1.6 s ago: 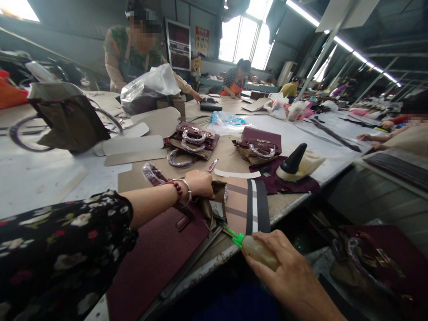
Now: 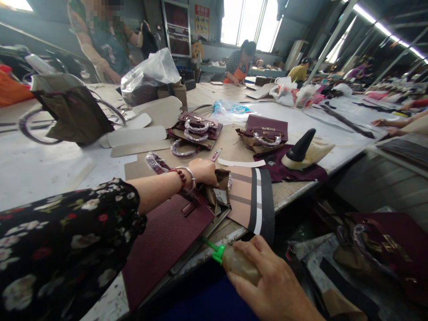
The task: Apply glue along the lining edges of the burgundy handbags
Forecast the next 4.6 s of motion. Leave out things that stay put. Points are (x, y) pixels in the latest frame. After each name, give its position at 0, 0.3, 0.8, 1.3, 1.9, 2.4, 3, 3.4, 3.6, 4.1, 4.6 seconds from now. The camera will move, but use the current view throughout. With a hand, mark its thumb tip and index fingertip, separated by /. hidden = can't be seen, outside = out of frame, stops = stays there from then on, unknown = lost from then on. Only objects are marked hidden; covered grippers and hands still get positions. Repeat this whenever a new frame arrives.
glue bottle with green nozzle: (238, 264) (252, 246) (236, 270) (242, 257) (227, 287) (240, 270) (244, 269) (239, 274) (251, 258) (227, 289) (234, 282)
right hand: (240, 269)/(232, 249) (248, 250)/(245, 234) (237, 279)/(228, 252) (243, 267)/(236, 244) (232, 293)/(223, 266) (239, 275)/(235, 253) (244, 271)/(240, 250) (240, 276)/(235, 253) (247, 263)/(244, 244) (228, 293)/(224, 266) (230, 292)/(228, 265)

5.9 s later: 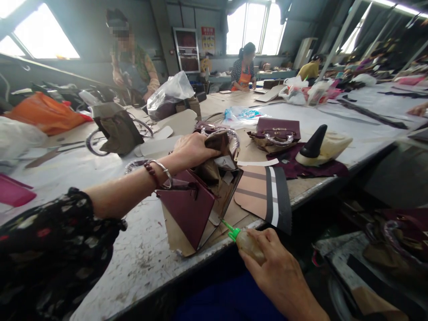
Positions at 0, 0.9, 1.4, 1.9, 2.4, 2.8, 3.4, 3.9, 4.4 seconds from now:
burgundy handbag with olive lining: (199, 192) (202, 186) (200, 189) (194, 191) (183, 203) (177, 212) (167, 225) (166, 224) (165, 227)
left hand: (221, 153)/(210, 152) (211, 147)/(198, 150) (206, 153)/(193, 155) (195, 159)/(184, 161) (183, 169)/(176, 169) (175, 177)/(169, 175) (161, 190)/(158, 190) (150, 205)/(146, 207) (140, 220)/(142, 214)
right hand: (247, 251)/(246, 234) (249, 249)/(246, 232) (247, 243)/(245, 230) (248, 246)/(245, 231) (248, 251)/(242, 236) (247, 250)/(241, 236) (246, 253)/(242, 235) (245, 253)/(240, 236) (244, 258)/(238, 241)

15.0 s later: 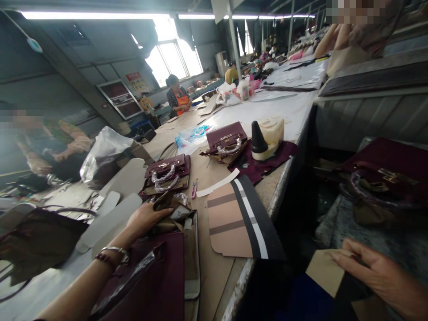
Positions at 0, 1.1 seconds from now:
burgundy handbag with olive lining: (157, 267) (160, 284)
left hand: (173, 208)/(163, 214) (178, 215)/(171, 221)

